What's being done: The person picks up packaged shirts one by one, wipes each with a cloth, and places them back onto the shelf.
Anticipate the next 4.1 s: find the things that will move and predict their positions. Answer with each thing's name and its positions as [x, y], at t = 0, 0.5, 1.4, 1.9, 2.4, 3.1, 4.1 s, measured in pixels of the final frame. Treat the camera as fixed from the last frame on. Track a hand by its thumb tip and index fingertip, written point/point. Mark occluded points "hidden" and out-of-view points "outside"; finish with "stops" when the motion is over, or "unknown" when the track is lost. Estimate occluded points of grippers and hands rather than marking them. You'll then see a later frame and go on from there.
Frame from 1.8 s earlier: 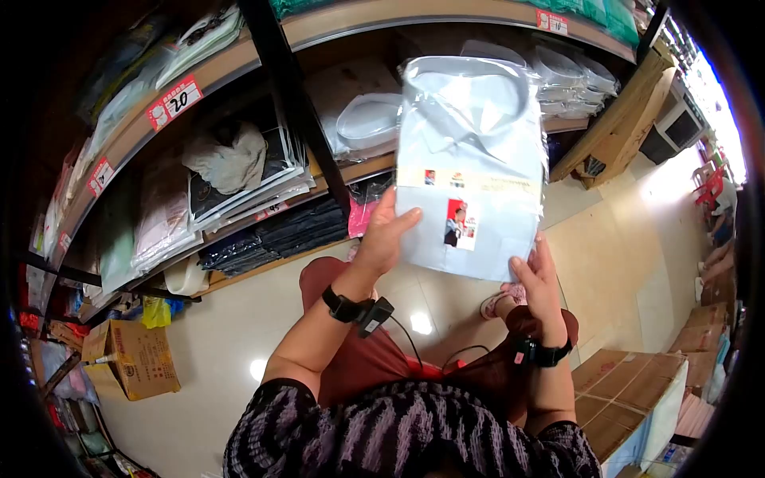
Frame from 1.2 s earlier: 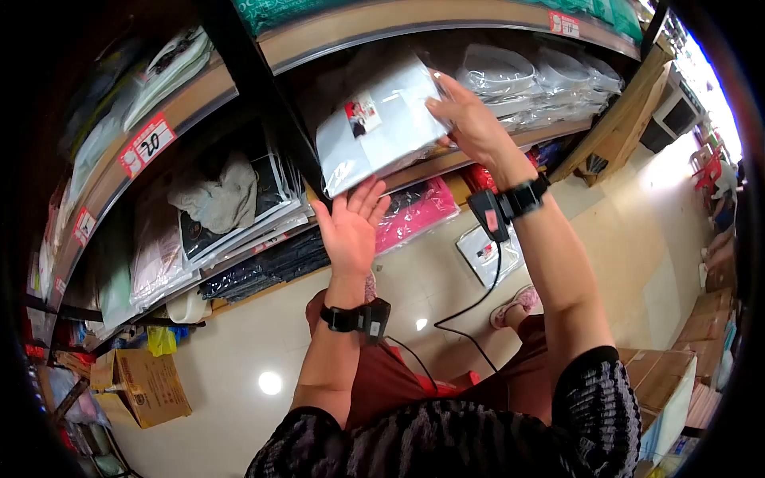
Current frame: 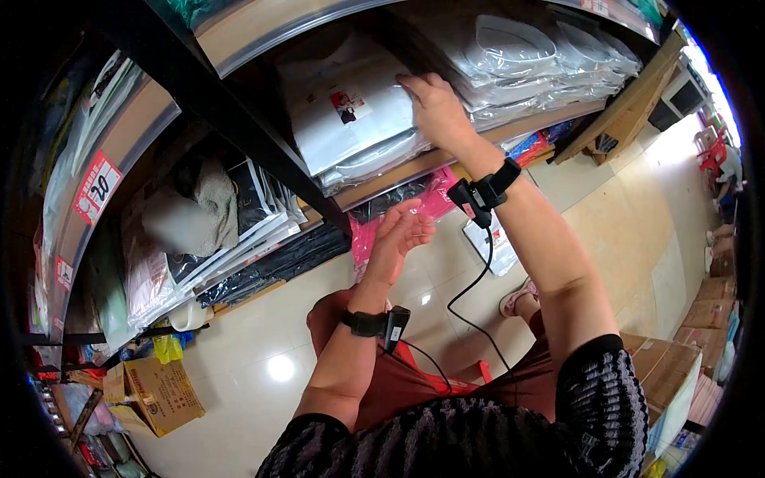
packaged pale blue shirt: [493, 243] [493, 243] [493, 243] [493, 243] [513, 226] [513, 225] [536, 260]
right hand: [416, 93]/[403, 79] [408, 98]/[401, 79] [374, 144]/[368, 105] [494, 199]/[492, 191] [542, 232]/[554, 231] [555, 211]/[559, 212] [623, 308]/[618, 280]

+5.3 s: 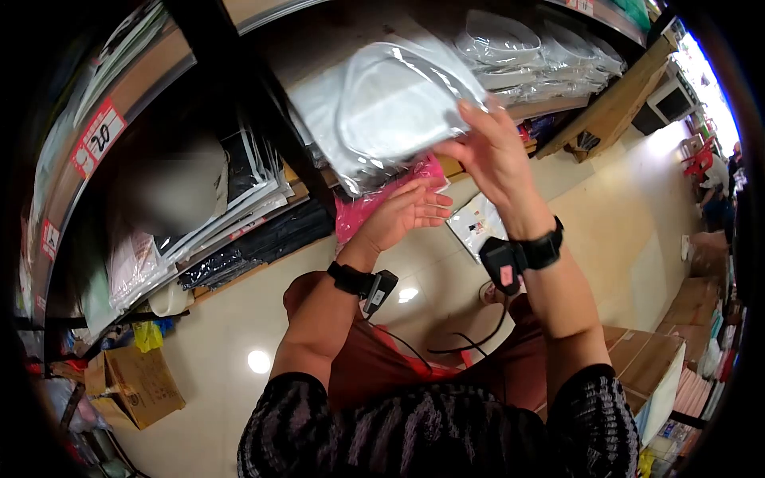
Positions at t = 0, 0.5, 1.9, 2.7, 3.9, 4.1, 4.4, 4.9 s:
packaged pale blue shirt: [382, 105] [356, 84] [351, 89] stops
packaged pale blue shirt: [478, 225] [478, 225] [478, 225] [488, 221] [541, 204] [531, 177] [470, 124] [367, 84]
left hand: [421, 186]/[441, 184] [431, 189]/[443, 185] [453, 210]/[451, 212] [468, 209]/[467, 211] [490, 249]/[502, 234] [475, 239]/[486, 214] [397, 179]/[437, 165] [436, 182]/[459, 183]
right hand: [468, 105]/[458, 87] [405, 73]/[399, 81] [493, 199]/[488, 201] [490, 242]/[494, 249] [580, 292]/[591, 254] [585, 275]/[601, 234] [557, 177]/[556, 133] [443, 52]/[431, 26]

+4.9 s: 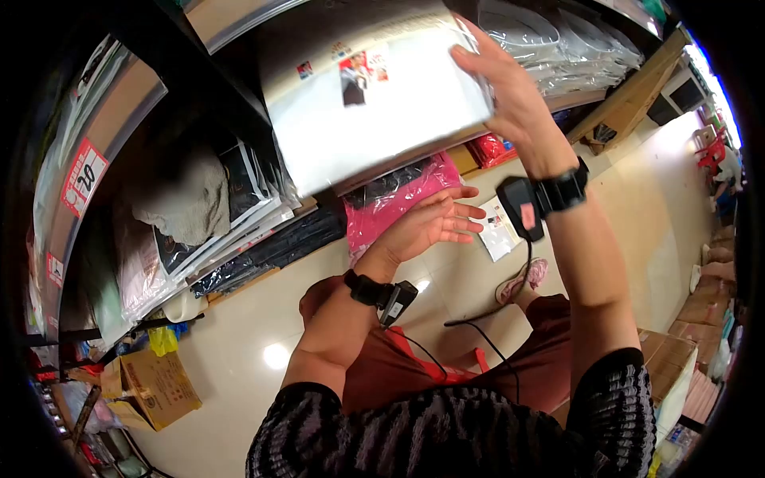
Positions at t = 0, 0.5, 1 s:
packaged pale blue shirt: [373, 86] [345, 63] [342, 66]
right hand: [456, 52]/[440, 20] [396, 22]/[387, 11] [401, 45]/[388, 19]

